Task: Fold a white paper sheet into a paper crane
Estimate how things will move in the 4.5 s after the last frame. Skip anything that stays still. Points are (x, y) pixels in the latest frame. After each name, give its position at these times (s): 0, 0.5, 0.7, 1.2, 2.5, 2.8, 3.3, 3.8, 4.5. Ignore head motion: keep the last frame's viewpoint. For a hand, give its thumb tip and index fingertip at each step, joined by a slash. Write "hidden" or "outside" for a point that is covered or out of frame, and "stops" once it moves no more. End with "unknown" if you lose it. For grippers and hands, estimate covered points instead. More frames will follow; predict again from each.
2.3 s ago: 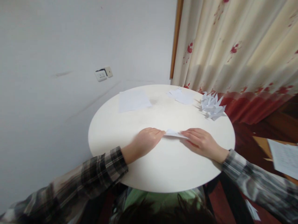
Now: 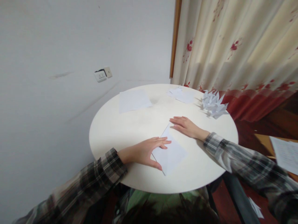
folded white origami paper: (171, 151) (170, 152) (169, 147) (165, 138) (163, 125) (162, 125) (162, 123) (163, 125) (168, 126)
left hand: (163, 171)/(171, 149) (161, 175)/(172, 149) (164, 155)/(170, 147) (162, 137)/(167, 138) (164, 141)/(171, 138) (162, 138)/(162, 137) (170, 139)/(171, 133) (173, 138)/(173, 130) (166, 128)/(172, 124)
right hand: (174, 127)/(169, 122) (176, 122)/(173, 121) (180, 120)/(175, 119) (172, 142)/(165, 138) (174, 127)/(172, 126) (170, 131)/(170, 132) (172, 131)/(170, 131) (171, 130)/(171, 130) (178, 120)/(180, 120)

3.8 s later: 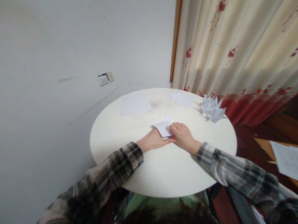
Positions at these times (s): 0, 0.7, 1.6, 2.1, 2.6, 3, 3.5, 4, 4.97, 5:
folded white origami paper: (163, 128) (169, 129) (169, 126) (167, 127) (168, 131) (168, 131) (165, 129) (163, 129) stops
left hand: (173, 141)/(173, 132) (167, 130)/(172, 127) (165, 130)/(169, 123) (164, 130)/(169, 123) (167, 138)/(172, 132) (167, 138)/(172, 131) (167, 136)/(170, 133) (167, 142)/(169, 136) (166, 146)/(171, 141) (166, 146)/(171, 141)
right hand: (171, 133)/(171, 133) (178, 123)/(180, 123) (179, 129)/(179, 129) (178, 130)/(173, 128) (179, 135)/(173, 135) (178, 133)/(175, 134) (172, 131)/(169, 130) stops

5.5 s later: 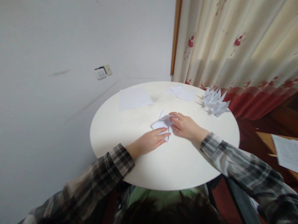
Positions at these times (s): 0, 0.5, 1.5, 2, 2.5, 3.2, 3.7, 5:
left hand: (166, 141)/(170, 135) (165, 142)/(170, 135) (165, 142)/(170, 135) (163, 142)/(169, 137) (169, 133)/(169, 126) (171, 123)/(167, 124) (172, 123)/(168, 124) (172, 126)/(172, 122)
right hand: (174, 126)/(170, 123) (170, 125)/(169, 126) (167, 125)/(166, 125) (173, 124)/(173, 108) (167, 133)/(169, 117) (163, 136)/(170, 115) stops

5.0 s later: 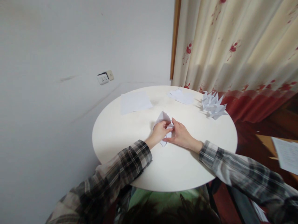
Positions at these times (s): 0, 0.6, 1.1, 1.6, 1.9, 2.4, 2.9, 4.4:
folded white origami paper: (164, 124) (167, 126) (166, 124) (162, 128) (162, 128) (163, 131) stops
left hand: (172, 130)/(172, 126) (170, 132)/(174, 125) (169, 134)/(170, 128) (164, 146)/(170, 141) (164, 146)/(171, 140) (165, 152)/(172, 145) (165, 152)/(173, 146) (165, 153)/(172, 148)
right hand: (163, 141)/(171, 118) (166, 135)/(172, 116) (174, 128)/(168, 124) (170, 129)/(169, 130) (169, 130)/(168, 130) stops

